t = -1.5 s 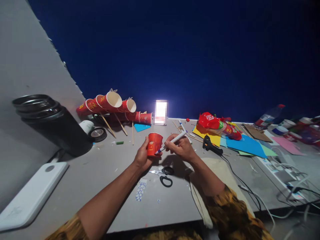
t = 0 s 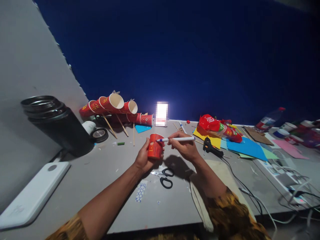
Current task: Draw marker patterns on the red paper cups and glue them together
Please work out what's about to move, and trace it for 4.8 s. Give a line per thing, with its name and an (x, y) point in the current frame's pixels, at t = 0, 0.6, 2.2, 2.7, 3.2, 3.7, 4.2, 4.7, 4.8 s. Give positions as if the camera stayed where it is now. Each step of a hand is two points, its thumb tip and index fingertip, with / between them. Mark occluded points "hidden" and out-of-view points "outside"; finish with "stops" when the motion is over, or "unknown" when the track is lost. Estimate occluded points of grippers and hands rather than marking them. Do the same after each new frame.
right hand: (169, 140)/(169, 142) (169, 138)/(171, 143) (166, 143)/(168, 148) (165, 145)/(167, 149) (171, 136)/(171, 140) (171, 136)/(171, 141) (167, 140)/(168, 146) (170, 138)/(170, 142) (171, 137)/(170, 141)

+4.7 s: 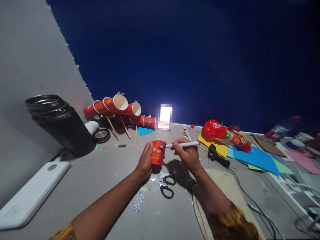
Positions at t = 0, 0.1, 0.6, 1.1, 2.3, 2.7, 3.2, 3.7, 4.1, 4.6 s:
white marker pen: (180, 145) (181, 146) (176, 153) (176, 151) (181, 146) (180, 147) (177, 149) (175, 152) (181, 145) (178, 152)
right hand: (174, 144)/(173, 148) (174, 144)/(173, 148) (166, 152)/(168, 158) (167, 151)/(168, 156) (174, 144)/(173, 148) (172, 146)/(170, 149) (169, 149)/(169, 153) (166, 152)/(167, 156) (174, 145)/(172, 145) (171, 151)/(168, 153)

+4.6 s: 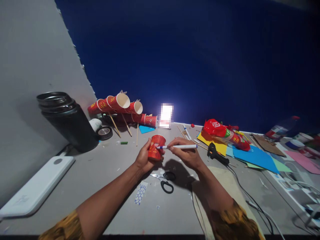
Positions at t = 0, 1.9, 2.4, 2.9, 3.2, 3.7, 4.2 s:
red paper cup: (157, 147) (119, 127) (131, 132) (143, 137) (150, 140) (155, 146) (156, 147)
white marker pen: (178, 147) (186, 136) (185, 137) (183, 138) (186, 137) (183, 140) (183, 140)
left hand: (152, 138)/(162, 142) (114, 123)/(126, 122) unknown
right hand: (171, 146)/(168, 148) (180, 134)/(178, 137) (181, 134)/(179, 137) (177, 136)/(176, 135) (178, 136)/(178, 135) (174, 139)/(174, 139) (175, 138)/(176, 141)

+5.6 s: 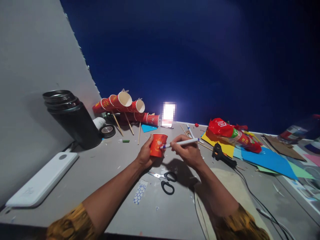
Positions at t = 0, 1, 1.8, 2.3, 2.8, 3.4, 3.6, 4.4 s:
red paper cup: (158, 145) (157, 145) (158, 146) (160, 147) (159, 148) (151, 138) (154, 141) (158, 146)
white marker pen: (180, 143) (177, 144) (184, 139) (183, 141) (185, 138) (193, 128) (187, 135) (187, 137)
left hand: (152, 135)/(164, 138) (152, 134)/(162, 137) (152, 134)/(163, 139) (154, 135)/(165, 141) (154, 135)/(163, 139) (144, 129)/(153, 130) (151, 134)/(154, 133) (156, 137)/(163, 140)
right hand: (171, 142)/(173, 146) (168, 144)/(171, 148) (175, 136)/(177, 141) (173, 140)/(175, 144) (176, 137)/(177, 141) (196, 125)/(197, 131) (182, 131)/(181, 133) (178, 135)/(178, 139)

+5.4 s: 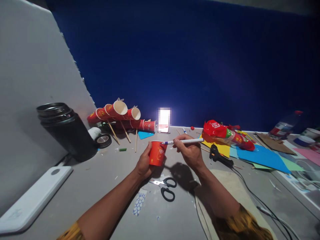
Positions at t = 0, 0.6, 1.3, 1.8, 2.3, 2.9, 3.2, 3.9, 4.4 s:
red paper cup: (158, 153) (158, 154) (147, 141) (155, 153) (156, 154) (157, 155) (158, 155) (156, 152) (155, 152)
white marker pen: (183, 141) (183, 141) (188, 136) (183, 140) (185, 139) (185, 139) (184, 139) (176, 146) (174, 149)
left hand: (151, 142)/(162, 146) (152, 142)/(162, 148) (139, 131)/(153, 133) (149, 141)/(161, 145) (149, 141)/(162, 145) (151, 142)/(163, 148) (151, 142)/(164, 147) (147, 141)/(161, 144) (147, 141)/(160, 145)
right hand: (173, 140)/(174, 145) (173, 140)/(174, 145) (182, 133)/(182, 136) (174, 139)/(174, 141) (175, 138)/(176, 143) (175, 139)/(175, 144) (174, 139)/(175, 143) (167, 147)/(168, 151) (164, 150)/(167, 155)

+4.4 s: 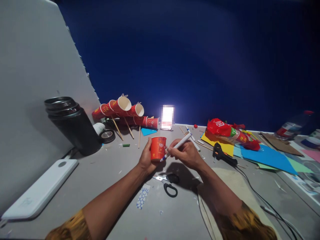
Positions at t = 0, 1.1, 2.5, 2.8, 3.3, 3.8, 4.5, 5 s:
red paper cup: (158, 149) (161, 151) (157, 148) (144, 140) (163, 152) (170, 140) stops
white marker pen: (178, 145) (184, 137) (180, 141) (181, 138) (182, 140) (192, 136) stops
chain of red cups on sticks: (113, 107) (113, 107) (113, 107) (113, 107) (113, 107) (110, 108) (133, 106) (133, 106)
left hand: (151, 138)/(163, 141) (154, 139)/(167, 144) (147, 136)/(161, 139) (134, 130)/(148, 130) (161, 139)/(167, 142) (122, 122)/(116, 121) (137, 124)/(138, 127) (139, 125)/(139, 127)
right hand: (168, 146)/(170, 151) (176, 136)/(176, 140) (173, 142)/(175, 146) (176, 136)/(177, 141) (173, 139)/(171, 137) (181, 132)/(180, 132) stops

